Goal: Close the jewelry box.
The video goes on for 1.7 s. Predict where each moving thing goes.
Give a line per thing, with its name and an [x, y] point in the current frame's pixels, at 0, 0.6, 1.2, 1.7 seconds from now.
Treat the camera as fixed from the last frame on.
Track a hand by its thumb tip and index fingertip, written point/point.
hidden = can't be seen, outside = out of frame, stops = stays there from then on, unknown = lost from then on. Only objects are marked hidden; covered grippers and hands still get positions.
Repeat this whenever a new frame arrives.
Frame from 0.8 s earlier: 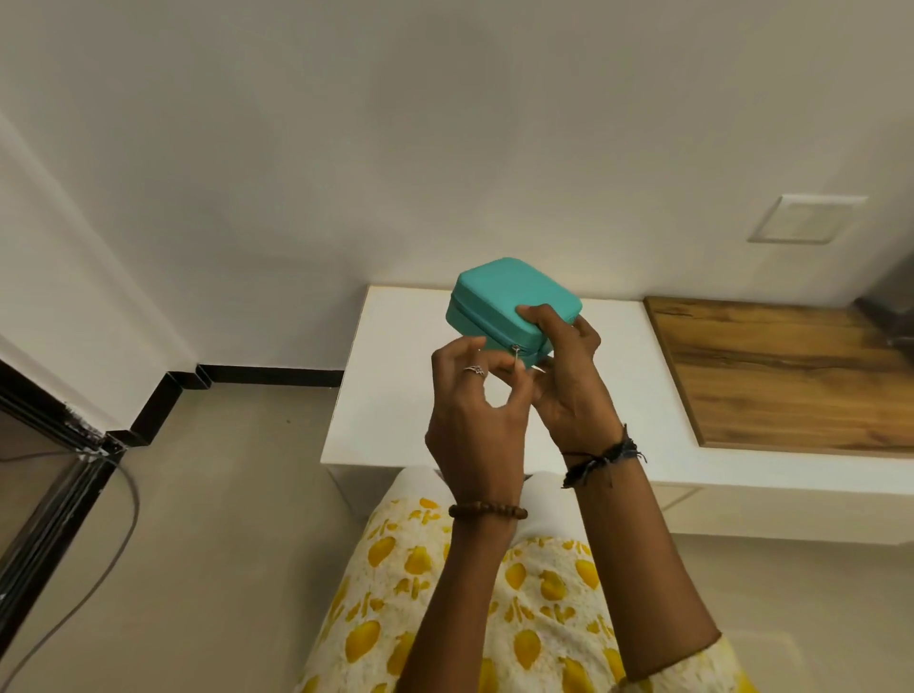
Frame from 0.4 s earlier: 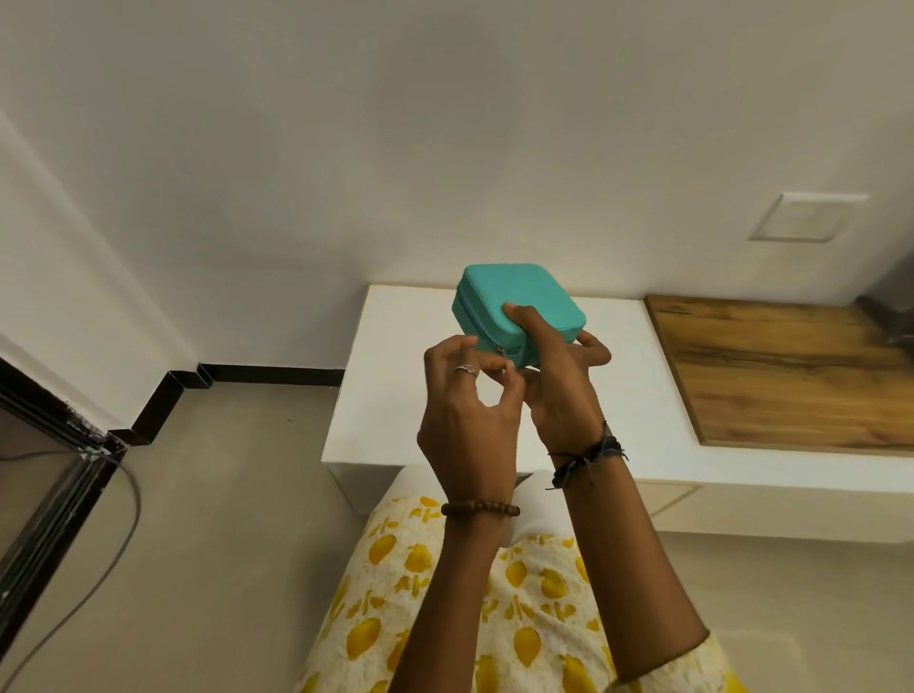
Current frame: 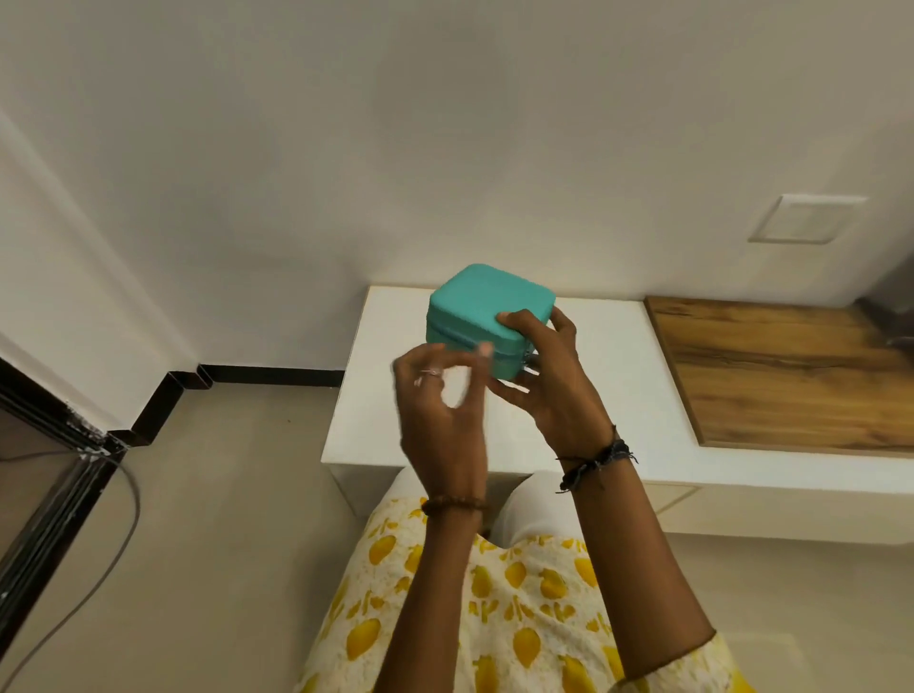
teal zippered jewelry box: [490, 317] [487, 365] [451, 368] [430, 344]
left hand: [480, 343]/[471, 347] [454, 356]/[454, 353] [439, 382]/[423, 366] [419, 364]/[402, 337]
right hand: [503, 319]/[528, 302] [519, 353]/[509, 344] [474, 370]/[481, 362] [441, 365]/[456, 339]

